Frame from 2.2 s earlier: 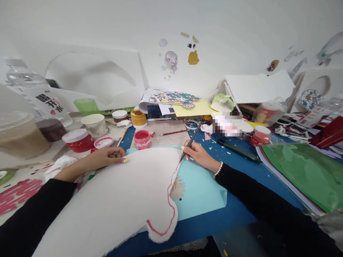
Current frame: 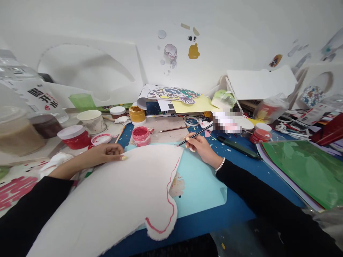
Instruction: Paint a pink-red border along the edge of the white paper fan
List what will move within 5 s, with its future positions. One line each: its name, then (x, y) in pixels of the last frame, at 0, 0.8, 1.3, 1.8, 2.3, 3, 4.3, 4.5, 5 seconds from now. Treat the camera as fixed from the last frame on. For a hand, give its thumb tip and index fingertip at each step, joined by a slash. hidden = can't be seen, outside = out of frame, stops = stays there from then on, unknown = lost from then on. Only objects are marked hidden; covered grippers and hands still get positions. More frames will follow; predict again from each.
right hand: (186, 138)/(187, 141) (183, 143)/(185, 148) (185, 139)/(187, 143) (191, 134)/(192, 139) (190, 134)/(191, 139) (185, 140)/(186, 145) (183, 142)/(185, 146) (184, 141)/(186, 145) (186, 138)/(187, 145)

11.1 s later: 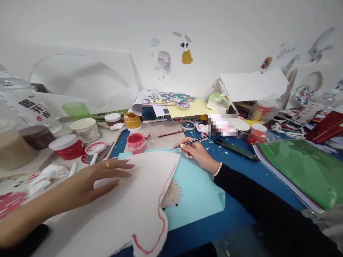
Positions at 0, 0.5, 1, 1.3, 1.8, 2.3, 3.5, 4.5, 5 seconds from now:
white paper fan: (109, 204) (106, 211) (106, 211) (105, 215) (110, 212) stops
left hand: (118, 181)/(133, 178) (91, 173)/(109, 160) (99, 165)/(109, 157) (156, 159)/(146, 164) (164, 160)/(158, 166) stops
right hand: (181, 145)/(182, 145) (182, 144)/(183, 145) (181, 144)/(183, 147) (183, 143)/(185, 148) (181, 146)/(183, 151) (178, 151)/(180, 155) (179, 150)/(180, 154) (179, 147)/(184, 151) (178, 150)/(184, 156)

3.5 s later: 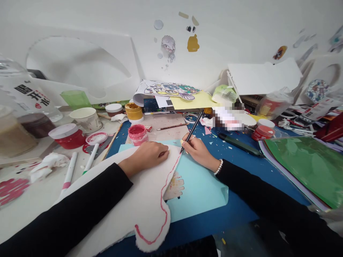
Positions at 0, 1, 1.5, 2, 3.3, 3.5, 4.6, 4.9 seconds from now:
right hand: (182, 142)/(183, 146) (182, 139)/(187, 144) (181, 143)/(186, 149) (181, 145)/(185, 149) (182, 141)/(187, 145) (182, 141)/(187, 145) (183, 139)/(188, 144) (185, 136)/(189, 141)

